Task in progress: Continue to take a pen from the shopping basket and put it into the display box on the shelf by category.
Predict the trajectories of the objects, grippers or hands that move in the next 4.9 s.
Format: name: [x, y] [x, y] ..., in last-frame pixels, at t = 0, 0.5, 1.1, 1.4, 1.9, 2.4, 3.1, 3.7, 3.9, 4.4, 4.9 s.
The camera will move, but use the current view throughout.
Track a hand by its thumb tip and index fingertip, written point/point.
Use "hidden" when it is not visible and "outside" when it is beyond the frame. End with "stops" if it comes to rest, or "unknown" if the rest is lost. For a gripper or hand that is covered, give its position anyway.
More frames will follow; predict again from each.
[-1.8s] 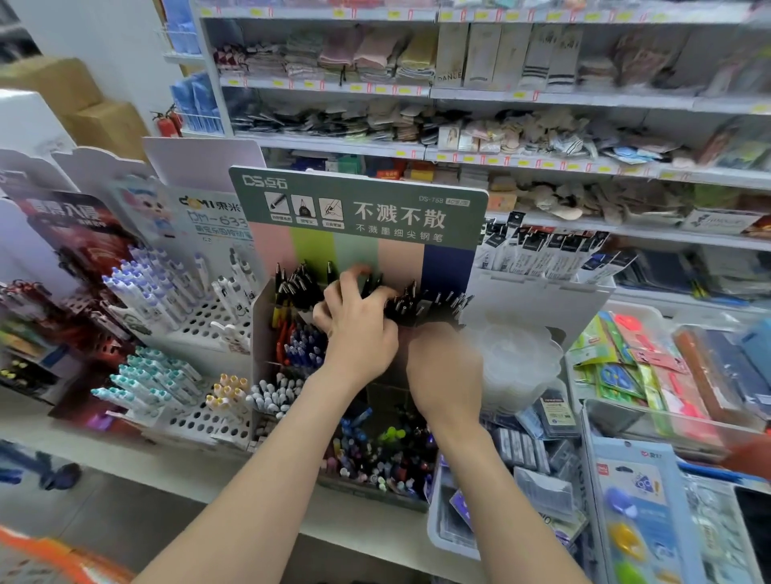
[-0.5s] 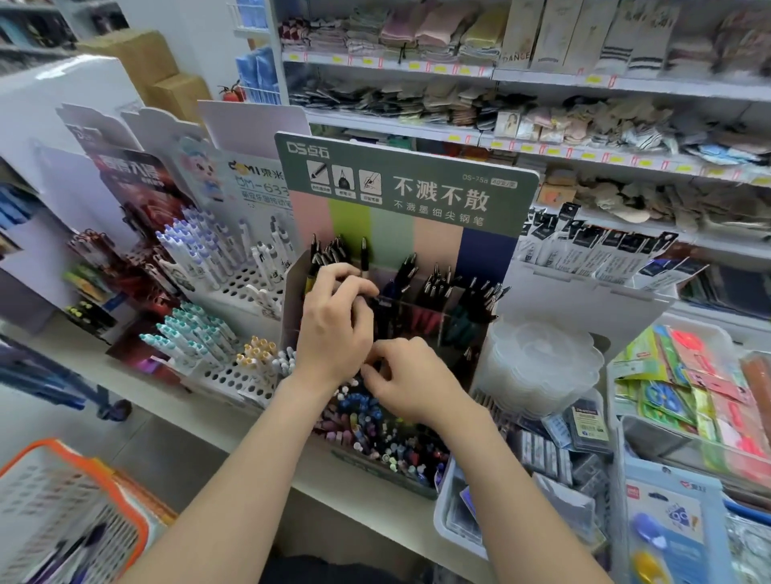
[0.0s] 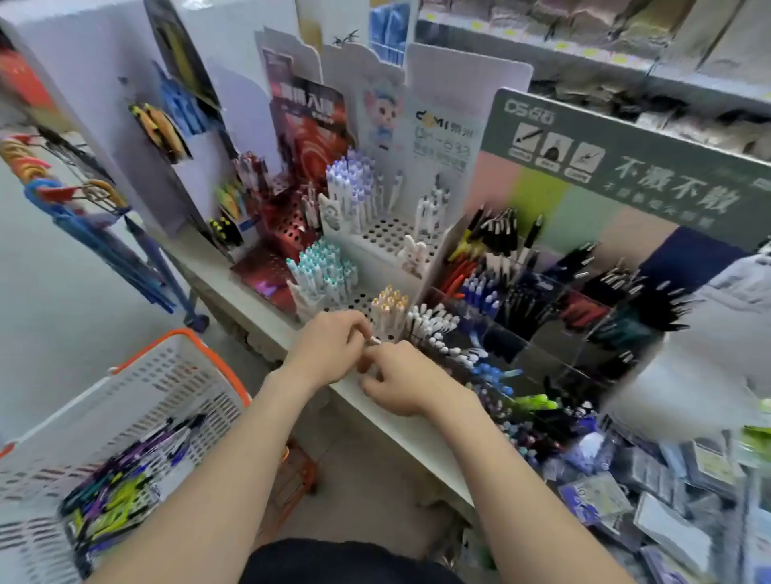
bunch of assorted pens: [118, 496] [118, 496] [118, 496] [130, 487] [148, 479] [157, 495] [131, 481] [48, 446] [39, 432] [25, 420] [74, 389]
left hand: [356, 333]/[369, 339] [145, 447]/[154, 456] [125, 541]/[91, 495] [137, 518]/[100, 500] [144, 518]/[122, 505] [155, 527]/[149, 520] [147, 499]/[135, 499] [81, 410]/[81, 424] [56, 396]/[54, 411] [64, 396]/[57, 392] [96, 356]/[119, 355]
right hand: [370, 378]/[364, 381] [185, 470]/[184, 474] [182, 485]/[177, 463] [194, 450]/[170, 427] [192, 461]/[180, 441] [182, 484]/[185, 483] [147, 461]/[151, 436] [111, 415]/[95, 426] [112, 436]/[93, 462] [51, 400]/[47, 404] [110, 391]/[113, 419]

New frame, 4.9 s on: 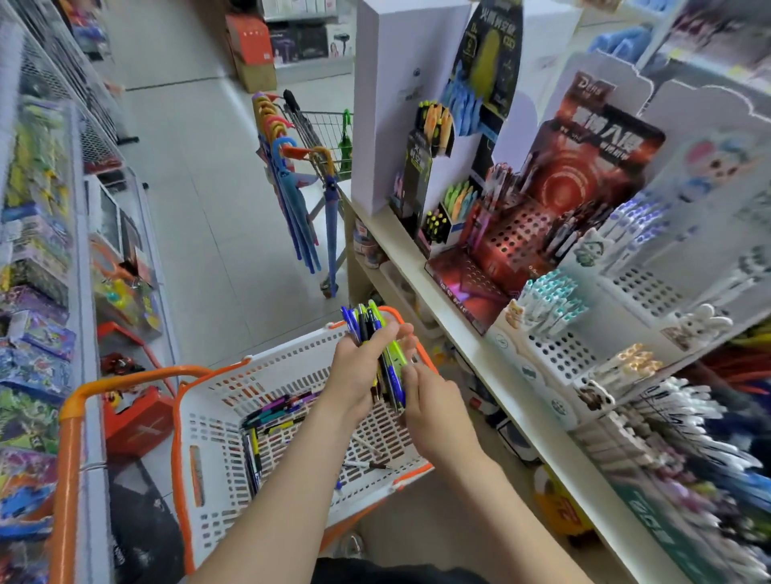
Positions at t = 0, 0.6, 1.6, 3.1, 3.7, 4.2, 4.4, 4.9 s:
bunch of assorted pens: [381, 352] [571, 413] [741, 511] [746, 513] outside outside outside [756, 498]
left hand: [395, 327]/[400, 329] [574, 388]/[593, 386] outside outside outside outside outside [770, 450]/outside
right hand: [407, 363]/[400, 389] [608, 420]/[614, 431] outside outside outside outside outside outside

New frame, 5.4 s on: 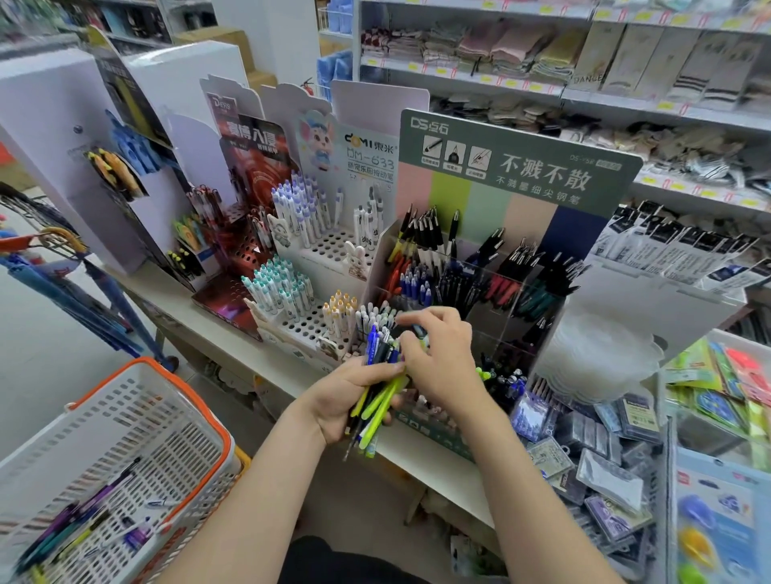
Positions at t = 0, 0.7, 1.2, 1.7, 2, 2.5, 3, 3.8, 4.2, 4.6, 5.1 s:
bunch of assorted pens: [376, 397] [373, 403] [369, 378] [374, 350] [388, 352] [394, 385] [399, 390] [375, 368] [390, 398] [389, 404] [372, 371]
purple pen: hidden hidden hidden hidden hidden hidden hidden hidden hidden [429, 328] [416, 368]
left hand: [409, 369]/[413, 373] [404, 389]/[418, 387] [389, 346]/[410, 351] [393, 332]/[389, 330] [419, 355]/[412, 342] [419, 382]/[416, 381] [433, 407]/[427, 394] [406, 356]/[404, 363] [429, 393]/[425, 396] [424, 409]/[412, 408] [383, 327]/[412, 352]
right hand: [406, 337]/[392, 327] [480, 289]/[465, 287] [399, 378]/[402, 362] [412, 381]/[388, 376] [412, 374]/[386, 361] [400, 350]/[402, 335] [461, 331]/[457, 323] [387, 395]/[396, 397] [406, 331]/[408, 352] [442, 298]/[426, 305] [389, 389]/[381, 359]

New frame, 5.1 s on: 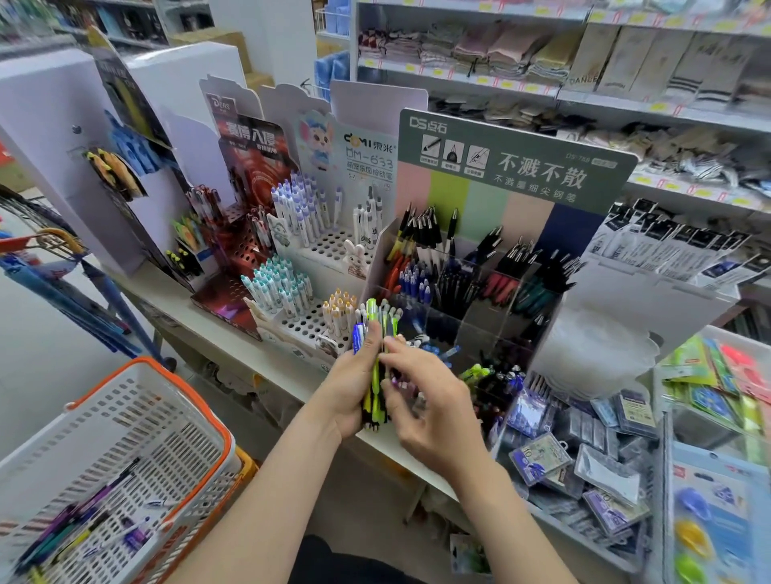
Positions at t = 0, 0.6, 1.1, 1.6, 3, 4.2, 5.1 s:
bunch of assorted pens: [372, 367] [389, 395] [393, 402] [400, 396] [403, 368] [373, 321] [378, 312]
translucent blue pen: hidden [391, 353] [399, 358] [404, 357] [444, 305] [456, 254] hidden
white pen: hidden hidden hidden [437, 330] [409, 357] [380, 308] [416, 300]
purple pen: [416, 364] [400, 417] [399, 416] [399, 419] hidden hidden hidden
left hand: [383, 323]/[411, 348] [431, 378]/[431, 385] [436, 395]/[431, 400] [438, 401]/[433, 405] [432, 333]/[430, 349] [396, 302]/[392, 304] [410, 299]/[413, 303]
right hand: [389, 384]/[382, 355] [413, 326]/[404, 316] [410, 338]/[397, 353] [471, 295]/[451, 297] [460, 307]/[464, 301] [480, 250]/[488, 239] [449, 273]/[438, 278]

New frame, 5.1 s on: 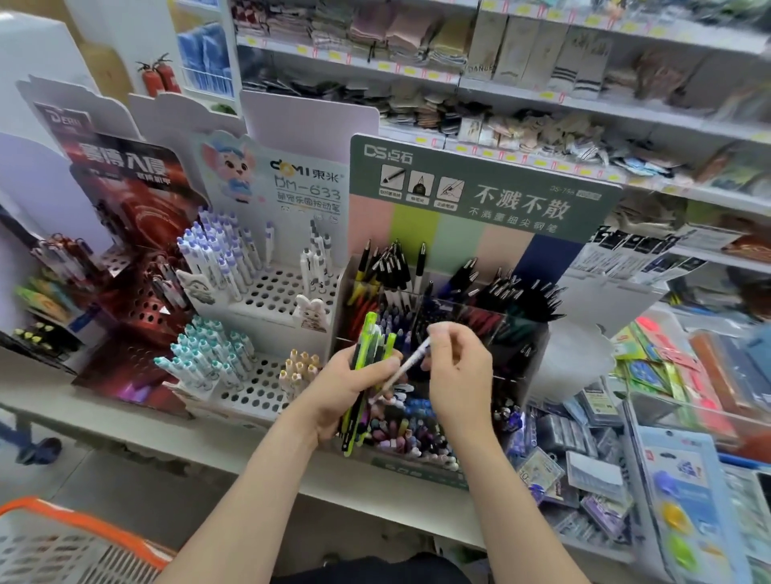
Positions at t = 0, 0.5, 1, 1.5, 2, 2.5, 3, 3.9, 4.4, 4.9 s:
bunch of assorted pens: [361, 383] [342, 387] [354, 387] [394, 397] [406, 410] [394, 408] [385, 432] [398, 418] [402, 416] [402, 411]
lime green pen: hidden hidden [369, 371] [471, 371] [456, 416] [458, 414] hidden hidden hidden hidden
lime green pen: hidden hidden hidden [387, 379] [401, 387] [386, 388] [394, 403] [477, 404] [464, 410] hidden
lime green pen: hidden hidden hidden [398, 423] [403, 441] [393, 436] [377, 459] [402, 399] [501, 364] [464, 404]
white pen: hidden hidden hidden hidden hidden hidden hidden [436, 388] [434, 377] [428, 370]
left hand: [399, 362]/[398, 362] [361, 372]/[368, 370] [374, 367]/[381, 361] [417, 378]/[423, 375] [423, 408]/[444, 389] [408, 400]/[433, 386] [415, 425]/[421, 426] [441, 407]/[449, 411] [451, 392]/[429, 405] [434, 387]/[438, 390]
right hand: [439, 326]/[427, 333] [386, 393]/[384, 381] [434, 399]/[427, 389] [506, 342]/[497, 342] [464, 405]/[469, 389] [466, 408]/[467, 397] [413, 386]/[414, 387] [466, 383]/[458, 380] [544, 348]/[535, 339] [464, 398]/[464, 389]

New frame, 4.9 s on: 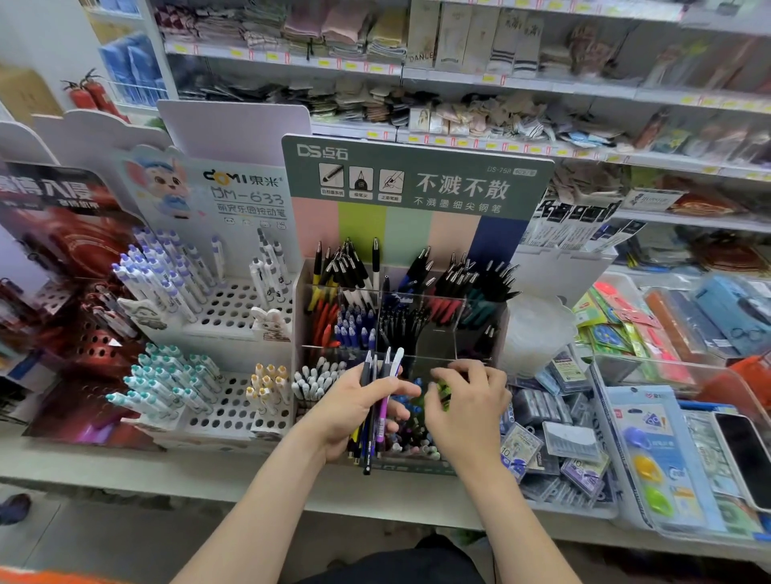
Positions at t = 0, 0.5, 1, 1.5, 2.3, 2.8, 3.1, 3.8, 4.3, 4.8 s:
bunch of assorted pens: [373, 409] [352, 394] [305, 404] [335, 414] [402, 365] [424, 381] [366, 384] [373, 363] [383, 370] [336, 360]
purple pen: [382, 415] [370, 384] [314, 403] [352, 405] hidden hidden hidden hidden hidden hidden
blue grip pen: hidden [363, 411] [309, 426] [339, 423] [413, 345] [447, 353] [443, 333] hidden hidden hidden
blue capped clear pen: hidden hidden hidden hidden hidden [432, 392] [385, 344] [383, 346] [412, 353] [376, 337]
left hand: [402, 381]/[407, 383] [356, 350]/[368, 350] [313, 360]/[329, 361] [355, 368]/[366, 368] [407, 315]/[432, 338] [441, 328]/[455, 352] [381, 347]/[392, 366] [375, 330]/[385, 323] [392, 347]/[409, 344] [343, 345]/[365, 344]
right hand: [436, 387]/[434, 378] [426, 326]/[413, 330] [353, 389]/[352, 380] [362, 355]/[357, 359] [485, 347]/[482, 331] [461, 318]/[454, 322] [455, 321]/[452, 312] [418, 276]/[413, 266] [435, 298]/[425, 306] [382, 311]/[375, 301]

